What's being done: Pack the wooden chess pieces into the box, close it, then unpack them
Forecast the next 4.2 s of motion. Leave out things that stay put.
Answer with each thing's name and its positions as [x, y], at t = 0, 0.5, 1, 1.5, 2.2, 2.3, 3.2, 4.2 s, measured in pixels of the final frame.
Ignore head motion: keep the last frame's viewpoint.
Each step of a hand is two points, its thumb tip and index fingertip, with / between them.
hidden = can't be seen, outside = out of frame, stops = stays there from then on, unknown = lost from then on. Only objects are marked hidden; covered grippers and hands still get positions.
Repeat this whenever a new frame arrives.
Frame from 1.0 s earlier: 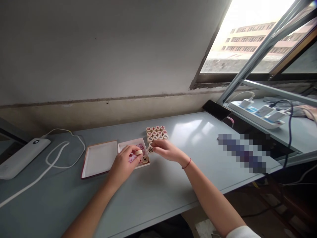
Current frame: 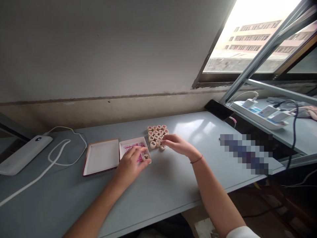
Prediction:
round wooden chess piece: [147, 157] [147, 159] [147, 157] [147, 159] [155, 155] [154, 155] [157, 154] [170, 146]
round wooden chess piece: hidden hidden hidden hidden [148, 156] [148, 157] [150, 157] [170, 143]
left hand: [149, 160]/[148, 151] [146, 158]/[147, 154] [146, 159]/[146, 154] [148, 163]/[150, 155] [149, 160]/[150, 154] [149, 160]/[150, 154] [152, 161]/[152, 153] [134, 147]/[133, 142]
right hand: [161, 143]/[166, 147] [162, 150]/[172, 150] [164, 149]/[171, 148] [162, 155]/[172, 152] [153, 158]/[153, 160] [151, 158]/[153, 160] [157, 156]/[158, 158] [170, 149]/[177, 148]

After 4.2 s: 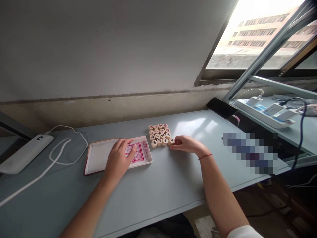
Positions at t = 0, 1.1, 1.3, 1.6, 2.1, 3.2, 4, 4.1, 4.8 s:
white box tray: [137, 151] [136, 153] [136, 154] [136, 154] [137, 153] [136, 144] stops
folded red-lined chess board sheet: [137, 153] [129, 157] [130, 157] [129, 156] [165, 161] [168, 156] stops
left hand: [134, 146]/[134, 141] [120, 149]/[124, 141] [120, 150]/[125, 142] [121, 150]/[125, 142] [121, 150]/[125, 141] [130, 151]/[128, 155] [136, 168]/[132, 175] stops
right hand: [172, 147]/[179, 147] [140, 149]/[139, 148] [138, 147]/[138, 145] [137, 146]/[139, 148] [169, 150]/[168, 147] [139, 179]/[144, 180] [144, 174]/[149, 178] stops

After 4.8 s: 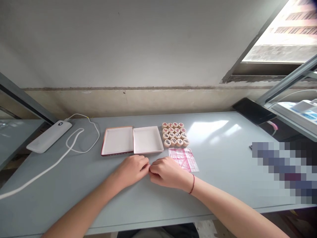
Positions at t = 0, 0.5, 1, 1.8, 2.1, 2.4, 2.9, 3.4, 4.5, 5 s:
white box tray: [148, 140] [148, 140] [148, 140] [148, 140] [148, 140] [148, 140] [148, 140] [149, 149] [150, 149] [149, 153]
folded red-lined chess board sheet: [184, 159] [184, 159] [184, 159] [184, 159] [184, 159] [179, 161] [180, 169] [146, 155] stops
round wooden chess piece: hidden hidden hidden hidden hidden hidden [163, 126] [163, 126] [162, 122] [145, 139]
left hand: [146, 165]/[143, 172] [146, 164]/[143, 171] [146, 165]/[143, 172] [146, 166]/[143, 172] [147, 166]/[143, 172] [151, 171]/[147, 175] [135, 139]/[134, 130] [133, 147]/[134, 135] [134, 150]/[134, 137] [146, 146]/[147, 134]
right hand: [154, 172]/[158, 177] [154, 172]/[159, 177] [154, 172]/[158, 177] [154, 171]/[158, 178] [159, 165]/[166, 172] [188, 156]/[185, 153] [188, 159]/[186, 162] [156, 144]/[154, 145] [162, 126]/[161, 124] [143, 143]/[143, 140]

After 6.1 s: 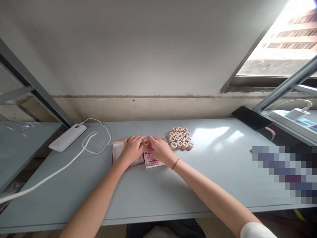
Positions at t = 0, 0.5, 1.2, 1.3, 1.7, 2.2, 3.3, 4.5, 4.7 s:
round wooden chess piece: [174, 130] [173, 127] [163, 132] [162, 134] [164, 139] [153, 144] stops
round wooden chess piece: hidden hidden hidden hidden hidden hidden [170, 131] [169, 132] [163, 137]
left hand: [142, 144]/[147, 139] [147, 146]/[150, 141] [159, 140]/[158, 128] [160, 139]/[162, 131] [154, 145]/[154, 146] [148, 146]/[150, 140] [155, 146]/[154, 140] [164, 141]/[164, 131] [162, 142]/[164, 135]
right hand: [149, 146]/[148, 144] [173, 127]/[172, 124] [160, 131]/[160, 128] [157, 136]/[158, 134] [161, 139]/[160, 136] [154, 146]/[151, 144] [169, 131]/[168, 130] [168, 130]/[167, 128] [160, 139]/[160, 138]

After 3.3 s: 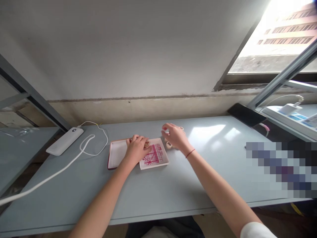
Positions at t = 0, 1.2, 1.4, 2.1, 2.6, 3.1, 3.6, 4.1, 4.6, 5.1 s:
round wooden chess piece: [165, 131] [163, 131] [157, 137] [153, 143] [153, 144] hidden hidden hidden [152, 145] [152, 145]
round wooden chess piece: hidden hidden hidden [182, 130] [182, 130] [179, 129] [162, 139] [167, 136] [158, 145] [158, 144]
left hand: [150, 146]/[149, 140] [158, 141]/[158, 131] [156, 142]/[158, 135] [149, 149]/[150, 140] [151, 149]/[153, 142] [153, 148]/[154, 144] [159, 146]/[159, 133] [159, 149]/[159, 151] [147, 149]/[146, 143] [142, 148]/[144, 145]
right hand: [164, 131]/[162, 130] [162, 130]/[161, 128] [154, 139]/[154, 138] [155, 146]/[153, 146] [157, 145]/[155, 144] [178, 128]/[181, 127] [159, 141]/[158, 138] [165, 139]/[164, 135] [160, 148]/[156, 145] [159, 147]/[155, 144]

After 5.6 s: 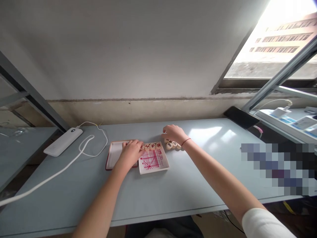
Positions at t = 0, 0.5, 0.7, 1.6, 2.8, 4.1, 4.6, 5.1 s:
round wooden chess piece: [164, 135] [156, 135] [152, 140] [142, 154] [141, 154] hidden hidden [142, 152]
round wooden chess piece: hidden hidden hidden hidden [170, 134] [160, 146] [150, 152] [148, 153]
left hand: [142, 149]/[144, 146] [151, 142]/[149, 132] [151, 144]/[155, 138] [138, 151]/[141, 145] [145, 155]/[145, 144] [149, 156]/[148, 156] [144, 154]/[146, 151] [144, 153]/[145, 147]
right hand: [165, 135]/[164, 133] [154, 133]/[153, 128] [152, 141]/[151, 137] [148, 157]/[141, 155] [169, 133]/[169, 129] [160, 146]/[156, 143] [150, 153]/[146, 155] [153, 156]/[148, 153]

